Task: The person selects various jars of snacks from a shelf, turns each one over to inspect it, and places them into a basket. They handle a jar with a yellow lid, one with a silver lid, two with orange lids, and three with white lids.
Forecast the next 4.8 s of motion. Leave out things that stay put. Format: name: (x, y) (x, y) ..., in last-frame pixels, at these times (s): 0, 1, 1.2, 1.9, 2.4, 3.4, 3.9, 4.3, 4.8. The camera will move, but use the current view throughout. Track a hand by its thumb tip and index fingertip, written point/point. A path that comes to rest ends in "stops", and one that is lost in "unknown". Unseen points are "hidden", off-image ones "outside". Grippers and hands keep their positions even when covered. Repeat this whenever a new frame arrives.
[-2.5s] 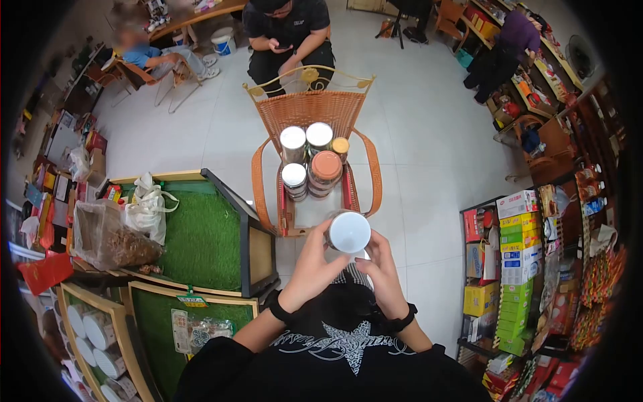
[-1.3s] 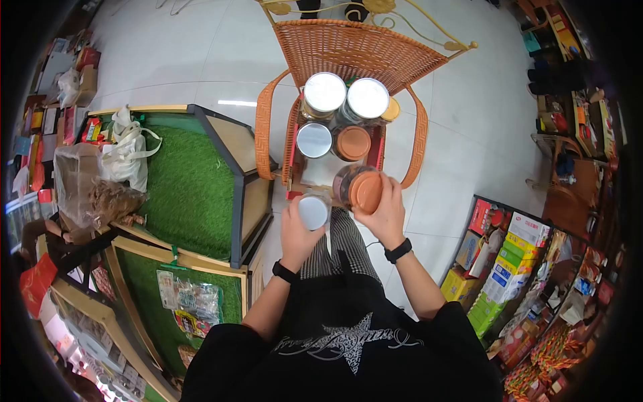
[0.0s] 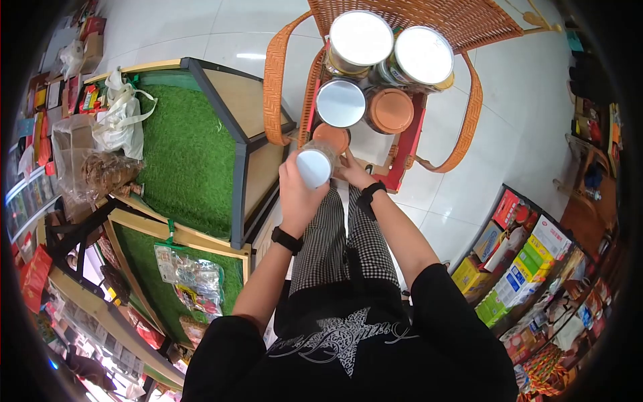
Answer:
clear jar with white lid: (314, 166) (328, 149) stops
clear jar with white lid: hidden (134, 374) (134, 374) (134, 374) (134, 374) (132, 376) (168, 393) (189, 397) outside
left hand: (324, 182)/(300, 151) (320, 224)/(262, 213) (287, 269)/(238, 264) (254, 376)/(245, 370) (239, 385)/(234, 382) (147, 380)/(134, 374) (190, 399)/(166, 389) (209, 401)/(181, 390) outside
right hand: (334, 165)/(341, 144) (394, 212)/(390, 197) (373, 238)/(367, 222) (246, 365)/(239, 359) (220, 372)/(215, 369) (149, 384)/(125, 371) (185, 399)/(164, 395) outside/(195, 401) outside

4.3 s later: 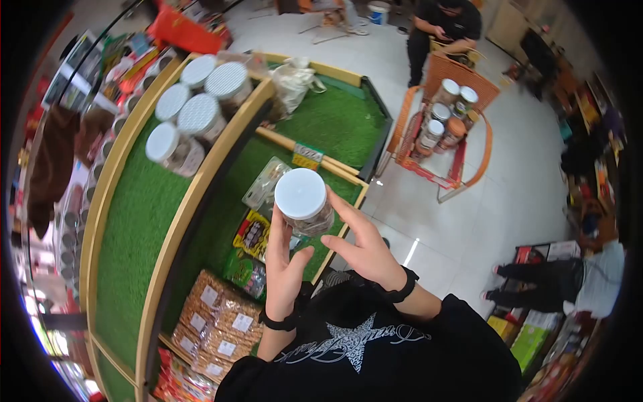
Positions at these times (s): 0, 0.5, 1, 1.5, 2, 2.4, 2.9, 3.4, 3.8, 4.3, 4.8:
clear jar with white lid: (303, 201) (460, 166) (504, 165) (505, 132) (478, 137) (450, 148) (441, 151) stops
left hand: (308, 252)/(279, 203) (453, 192)/(447, 159) (497, 176)/(496, 157) (501, 134)/(496, 125) (474, 139)/(473, 138) (450, 153)/(446, 151) (445, 155)/(436, 150) (456, 129)/(448, 120) (451, 120)/(439, 106) (385, 198)/(365, 188) (336, 293)/(318, 285)
right hand: (325, 239)/(330, 191) (469, 196)/(475, 167) (511, 185)/(515, 166) (512, 143)/(513, 133) (488, 139)/(484, 140) (457, 149)/(453, 148) (451, 156)/(447, 159) (497, 125)/(490, 124) (481, 117)/(474, 118) (427, 143)/(417, 145) (361, 211)/(351, 215)

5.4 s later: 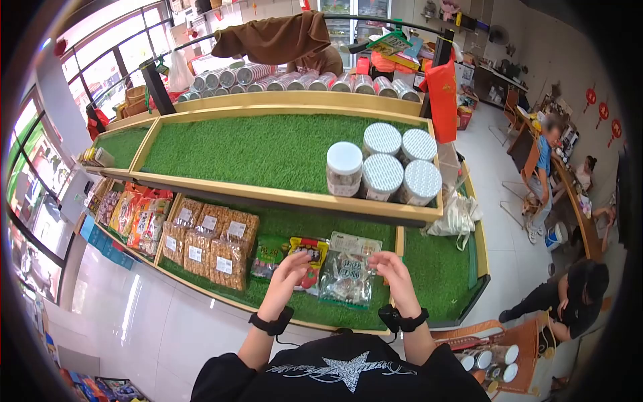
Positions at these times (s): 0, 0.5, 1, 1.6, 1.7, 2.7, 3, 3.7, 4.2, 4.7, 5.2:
clear jar with white lid: (344, 168) (344, 168) (344, 165) (364, 251) (369, 262) outside outside (480, 401) (464, 384) stops
left hand: (302, 271)/(306, 253) (335, 200)/(322, 169) (333, 205)/(322, 161) (318, 283)/(344, 232) (320, 293)/(350, 245) outside outside outside/(483, 395) (464, 388)/(462, 378) (466, 384)/(468, 376) (499, 367)/(497, 355)
right hand: (379, 266)/(374, 254) (362, 211)/(370, 180) (344, 214)/(369, 173) (321, 303)/(388, 272) (322, 311)/(391, 285) outside outside outside (461, 388)/(461, 389) (463, 388)/(463, 386) (494, 390)/(496, 385)

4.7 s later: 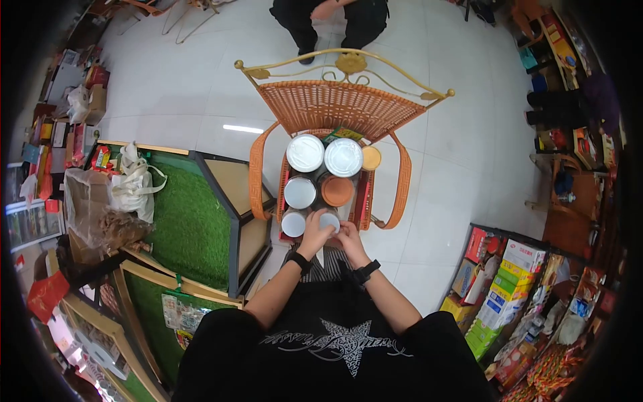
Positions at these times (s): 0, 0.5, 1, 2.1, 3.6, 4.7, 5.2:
tub with patterned silver lid: (117, 366) (117, 366) (117, 366) (117, 366) (118, 384) outside outside
left hand: (331, 227)/(324, 211) (294, 232)/(280, 212) (205, 345)/(195, 328) outside/(212, 400) (139, 398)/(123, 389) outside outside/(220, 401)
right hand: (335, 233)/(338, 221) (345, 236)/(342, 219) (266, 305)/(252, 297) (197, 382)/(188, 374) (141, 395)/(117, 374) outside outside

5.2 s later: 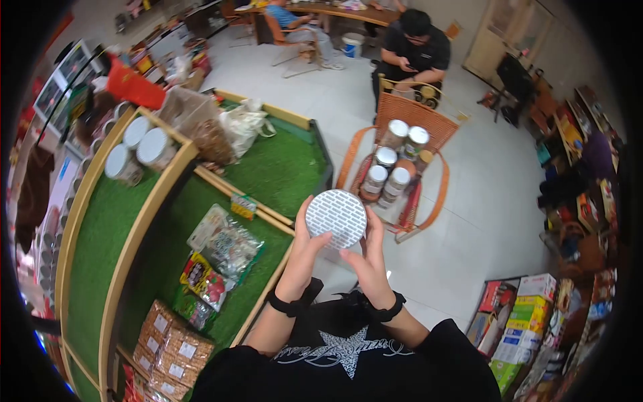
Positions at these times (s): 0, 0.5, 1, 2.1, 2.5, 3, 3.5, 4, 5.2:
tub with patterned silver lid: (336, 219) (445, 211) (433, 222) (395, 218) stops
left hand: (329, 234)/(313, 199) (446, 213)/(429, 199) (438, 218)/(420, 212) (386, 221)/(385, 224) (385, 215)/(385, 215) (380, 183)/(382, 181) (346, 216)/(340, 201) (214, 248)/(211, 231) (132, 205)/(137, 194)
right hand: (343, 252)/(369, 207) (448, 231)/(459, 209) (439, 233)/(442, 224) (394, 220)/(400, 222) (405, 206)/(401, 211) (459, 211)/(448, 206) (443, 218)/(428, 205) (311, 216)/(298, 202) (178, 152)/(177, 137)

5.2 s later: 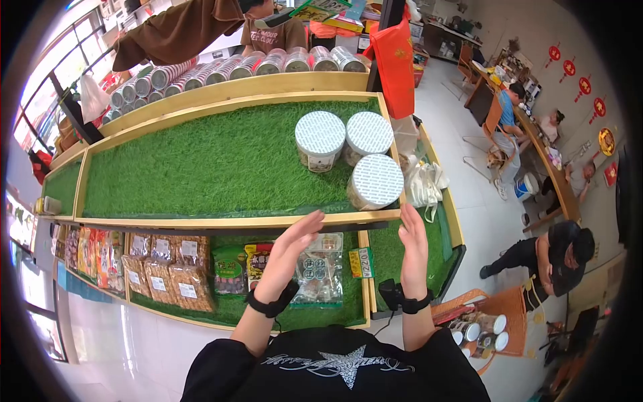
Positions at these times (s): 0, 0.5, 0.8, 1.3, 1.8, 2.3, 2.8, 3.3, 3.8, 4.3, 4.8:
tub with patterned silver lid: (376, 182) (378, 182) (361, 222) (333, 294) (429, 383) outside outside (455, 396) (444, 370) (445, 371) (452, 386)
left hand: (308, 234)/(318, 212) (362, 224)/(348, 173) (334, 281)/(322, 212) (298, 332)/(301, 270) (382, 400)/(419, 356) outside outside (444, 395)/(446, 384) (432, 370)/(431, 360) (427, 370)/(426, 360) (427, 385)/(424, 373)
right hand: (401, 230)/(409, 205) (380, 221)/(404, 180) (360, 274)/(399, 220) (317, 340)/(371, 306) outside/(440, 397) outside outside outside/(447, 401) (433, 380)/(436, 375) (443, 377)/(438, 379) outside

